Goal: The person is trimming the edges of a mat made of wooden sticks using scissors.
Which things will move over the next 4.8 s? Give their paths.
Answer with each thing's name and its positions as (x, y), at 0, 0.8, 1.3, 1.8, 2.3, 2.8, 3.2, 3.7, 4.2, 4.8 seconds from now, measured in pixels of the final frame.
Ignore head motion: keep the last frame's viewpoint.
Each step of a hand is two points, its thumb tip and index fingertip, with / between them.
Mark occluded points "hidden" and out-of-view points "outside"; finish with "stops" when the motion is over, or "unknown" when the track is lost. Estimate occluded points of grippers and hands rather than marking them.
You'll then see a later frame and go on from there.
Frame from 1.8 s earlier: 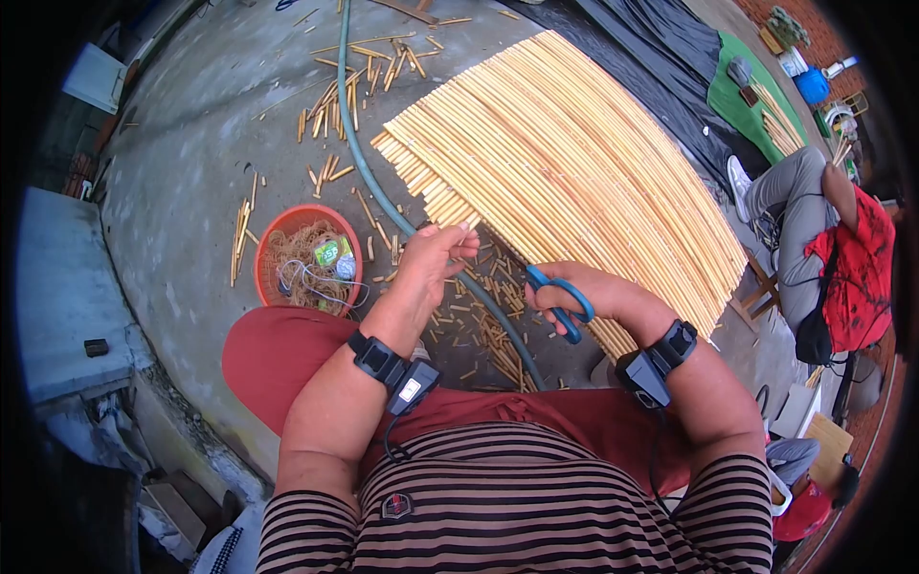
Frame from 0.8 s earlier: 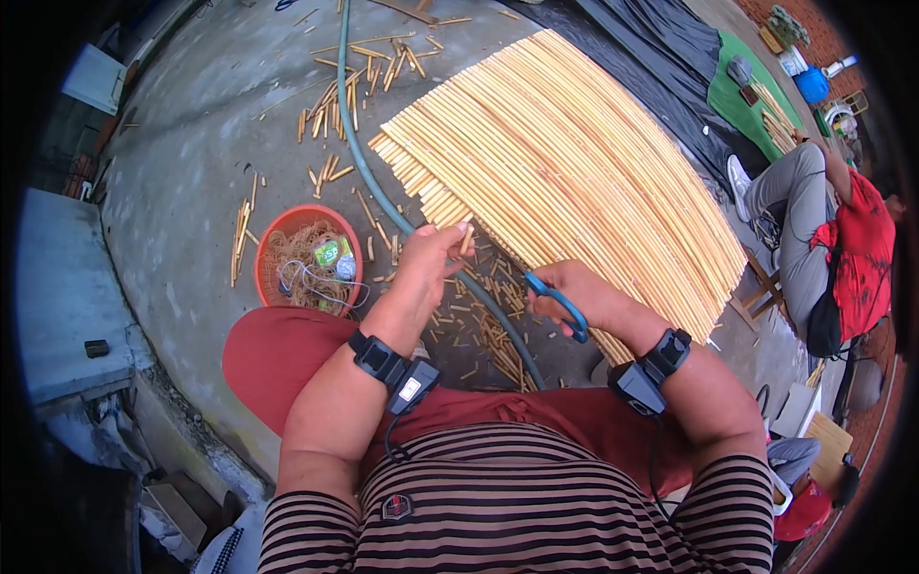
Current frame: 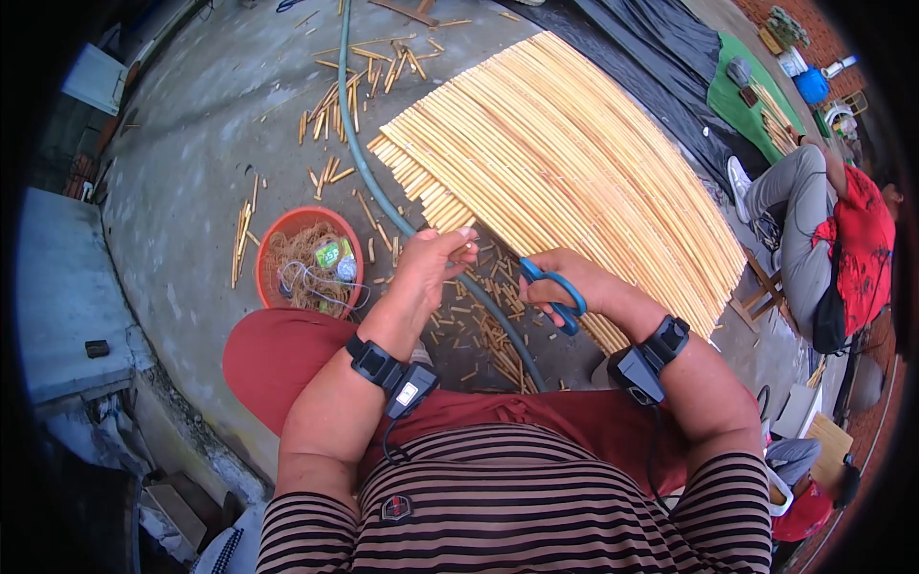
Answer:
blue-handled scissors: (531, 271) (541, 276) (532, 269) (537, 290) (528, 276) (531, 285) (647, 260) (645, 354) (671, 347) (798, 360)
wooden stick mat: (573, 188) (563, 184) (569, 187) (581, 199) (587, 196) (581, 200) (596, 224) (611, 244) (625, 251) (623, 245)
left hand: (468, 230)/(470, 236) (464, 226)/(472, 235) (463, 227)/(472, 236) (462, 226)/(461, 231) (462, 226)/(461, 230) (463, 240)/(464, 235) (522, 279)/(518, 272) (553, 286)/(550, 267) (573, 349)/(574, 328) (606, 374)/(606, 343)
right hand: (525, 294)/(531, 297) (538, 296)/(540, 303) (527, 294)/(532, 296) (533, 313)/(535, 316) (518, 297)/(523, 302) (529, 306)/(534, 307) (633, 268)/(623, 271) (630, 366)/(631, 366) (654, 363)/(649, 353) (773, 391)/(769, 337)

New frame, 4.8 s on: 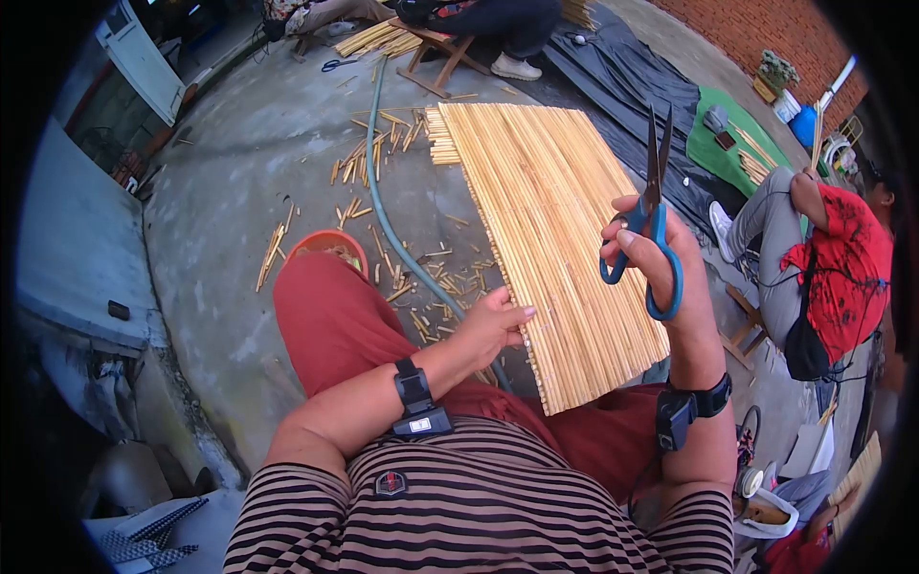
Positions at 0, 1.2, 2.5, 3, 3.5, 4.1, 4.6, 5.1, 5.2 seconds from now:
blue-handled scissors: (650, 215) (577, 296) (547, 277) (503, 283) (541, 224) (496, 256) (489, 239) (488, 269) (491, 261)
left hand: (532, 308)/(536, 292) (520, 311)/(514, 295) (508, 301)/(508, 292) (514, 245)/(553, 273) (484, 225)/(509, 232) (446, 197)/(445, 209) (448, 204)/(447, 214) (445, 221)/(441, 228) (446, 221)/(443, 227)
right hand: (624, 233)/(620, 210) (593, 305)/(595, 298) (556, 299)/(557, 289) (494, 307)/(483, 307) (523, 238)/(523, 235) (484, 256)/(492, 274) (476, 243)/(481, 255) (478, 276)/(482, 285) (480, 267)/(486, 279)

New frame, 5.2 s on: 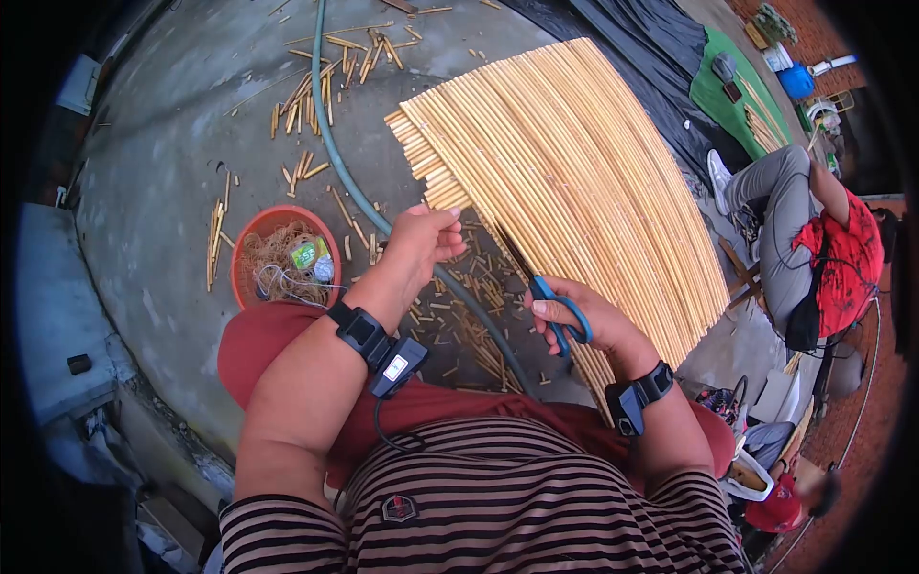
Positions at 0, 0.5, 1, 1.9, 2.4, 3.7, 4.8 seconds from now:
blue-handled scissors: (540, 288) (524, 260) (519, 256) (516, 257) (518, 262) (525, 282) (523, 264)
right hand: (531, 305)/(530, 309) (514, 271)/(526, 287) (503, 272)/(516, 279) (503, 272)/(513, 283) (506, 281)/(515, 284) (517, 304)/(521, 304) (515, 286)/(522, 288)

